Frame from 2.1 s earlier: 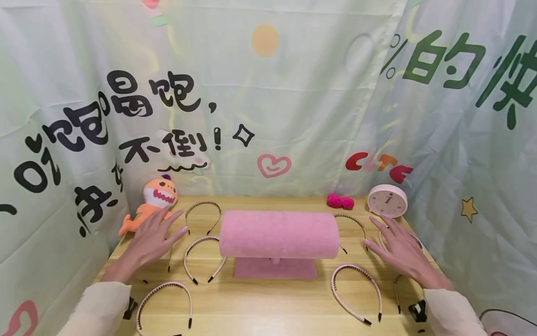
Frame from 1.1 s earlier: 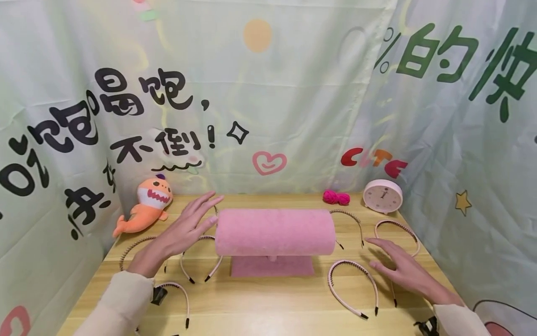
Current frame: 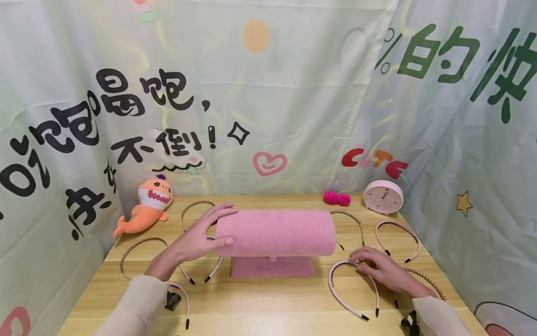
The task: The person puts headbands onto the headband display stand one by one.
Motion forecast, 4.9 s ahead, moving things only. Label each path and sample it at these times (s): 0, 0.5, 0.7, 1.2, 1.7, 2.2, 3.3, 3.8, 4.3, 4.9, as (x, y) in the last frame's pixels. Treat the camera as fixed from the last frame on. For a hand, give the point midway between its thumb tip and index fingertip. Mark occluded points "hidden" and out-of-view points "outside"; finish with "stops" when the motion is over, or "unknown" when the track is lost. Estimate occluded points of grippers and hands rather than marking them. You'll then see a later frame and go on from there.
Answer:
pale pink headband with black teeth: (353, 288) (353, 289) (355, 288) (356, 282) (360, 279) (362, 282) (368, 282) (366, 279) (365, 278) (364, 282)
right hand: (358, 266) (354, 265) (356, 263) (364, 264) (371, 266) (372, 265) (378, 262) (381, 262) (383, 261) (384, 265)

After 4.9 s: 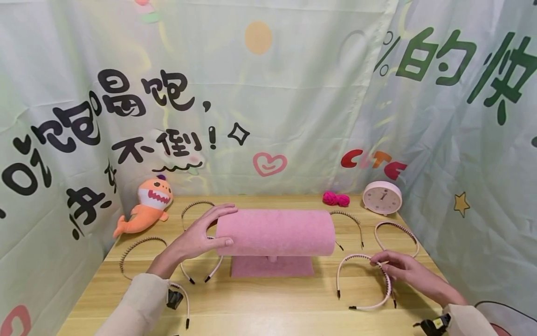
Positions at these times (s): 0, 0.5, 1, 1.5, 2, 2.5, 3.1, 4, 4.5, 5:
pale pink headband with black teeth: (363, 282) (360, 272) (355, 257) (347, 244) (341, 239) (336, 234) (330, 233) (323, 233) (309, 233) (295, 233)
right hand: (383, 265) (383, 258) (380, 247) (369, 236) (358, 232) (349, 224) (336, 220) (333, 225) (317, 224) (302, 225)

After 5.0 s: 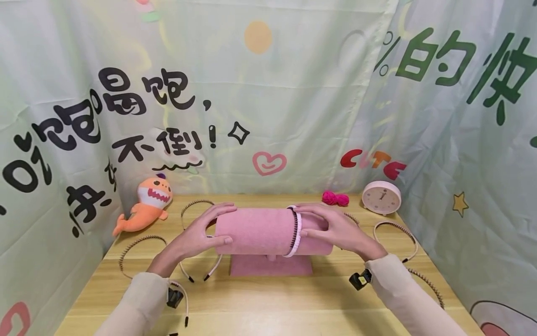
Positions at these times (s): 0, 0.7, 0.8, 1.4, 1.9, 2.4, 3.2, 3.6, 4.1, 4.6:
pale pink headband with black teeth: (294, 231) (283, 232) (282, 232) stops
right hand: (302, 223) (290, 224) (289, 224) (284, 225) (296, 219) (328, 209) (381, 216) (402, 225) (425, 241) (433, 260)

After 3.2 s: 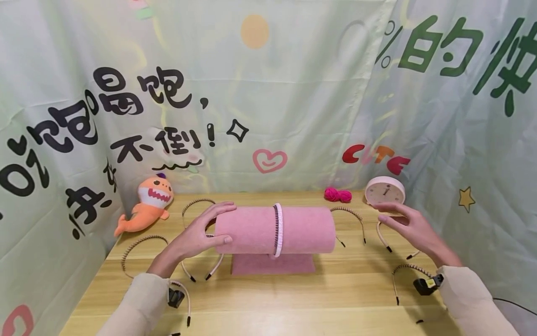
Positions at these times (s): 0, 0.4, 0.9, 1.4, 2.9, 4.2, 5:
thin beige toothed headband: (419, 293) (419, 293) (419, 293) (419, 293) (418, 296) (399, 285) (383, 277)
right hand: (384, 213) (405, 222) (430, 238) (438, 257) (430, 276) (421, 272) (415, 259)

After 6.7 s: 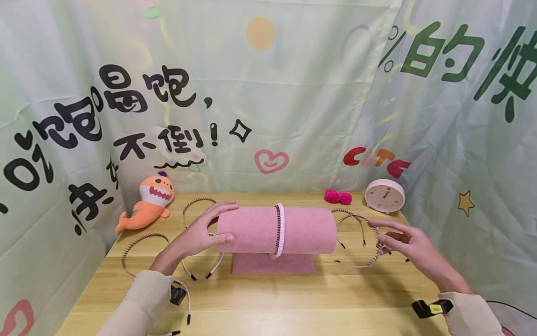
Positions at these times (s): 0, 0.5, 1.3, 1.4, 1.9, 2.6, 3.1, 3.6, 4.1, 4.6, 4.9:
thin beige toothed headband: (357, 241) (345, 234) (332, 231) (331, 231) (329, 231) (328, 230) (319, 230) (308, 230) (297, 231) (290, 231) (288, 231)
right hand: (381, 231) (365, 223) (342, 219) (341, 219) (338, 219) (338, 222) (328, 222) (315, 222) (304, 223) (297, 222) (294, 221)

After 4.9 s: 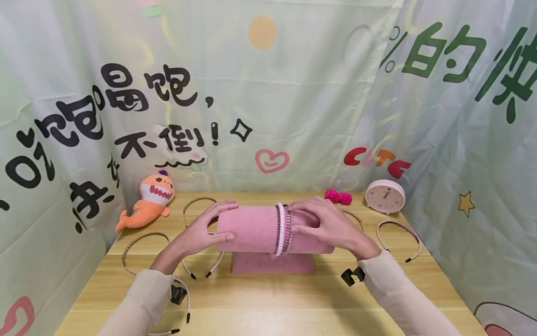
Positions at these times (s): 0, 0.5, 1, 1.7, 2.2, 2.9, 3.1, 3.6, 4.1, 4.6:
right hand: (294, 221) (294, 221) (317, 207) (349, 196) (356, 201) (362, 210) (361, 213) (357, 219) stops

